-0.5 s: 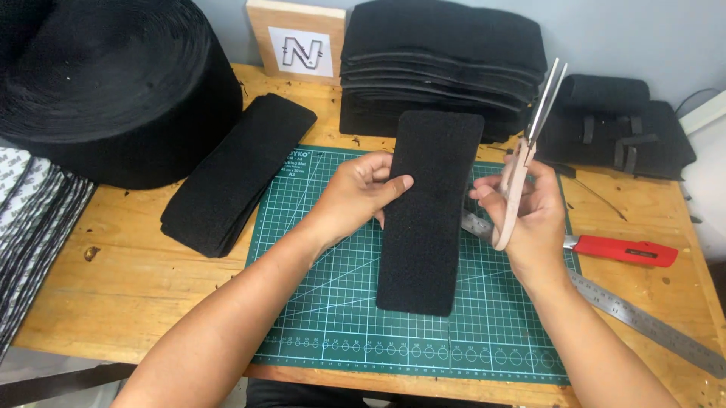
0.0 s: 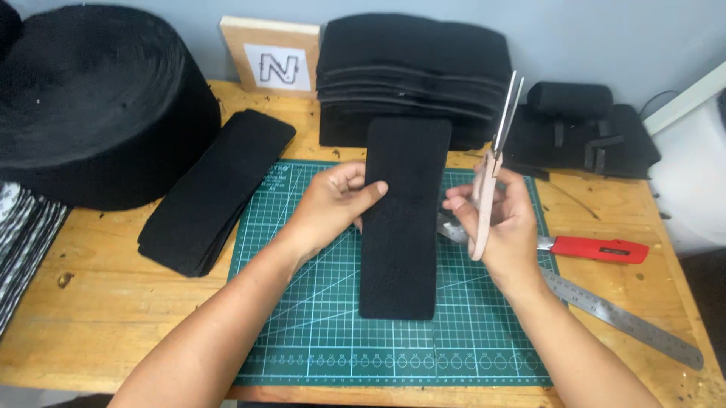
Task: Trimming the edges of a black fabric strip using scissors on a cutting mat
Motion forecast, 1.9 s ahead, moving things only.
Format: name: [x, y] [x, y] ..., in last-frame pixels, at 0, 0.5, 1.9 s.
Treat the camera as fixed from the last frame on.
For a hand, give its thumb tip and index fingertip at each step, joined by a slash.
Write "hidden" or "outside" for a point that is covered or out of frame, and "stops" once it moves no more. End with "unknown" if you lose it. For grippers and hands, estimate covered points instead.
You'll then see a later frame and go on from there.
black fabric strip: [404, 218] [408, 270] [383, 299]
scissors with pale pink handles: [495, 165] [492, 173] [479, 187]
left hand: [385, 190]/[388, 180] [406, 213]/[409, 189] [422, 217]/[424, 201]
right hand: [451, 201]/[478, 166] [449, 211]/[474, 174] [441, 221]/[466, 181]

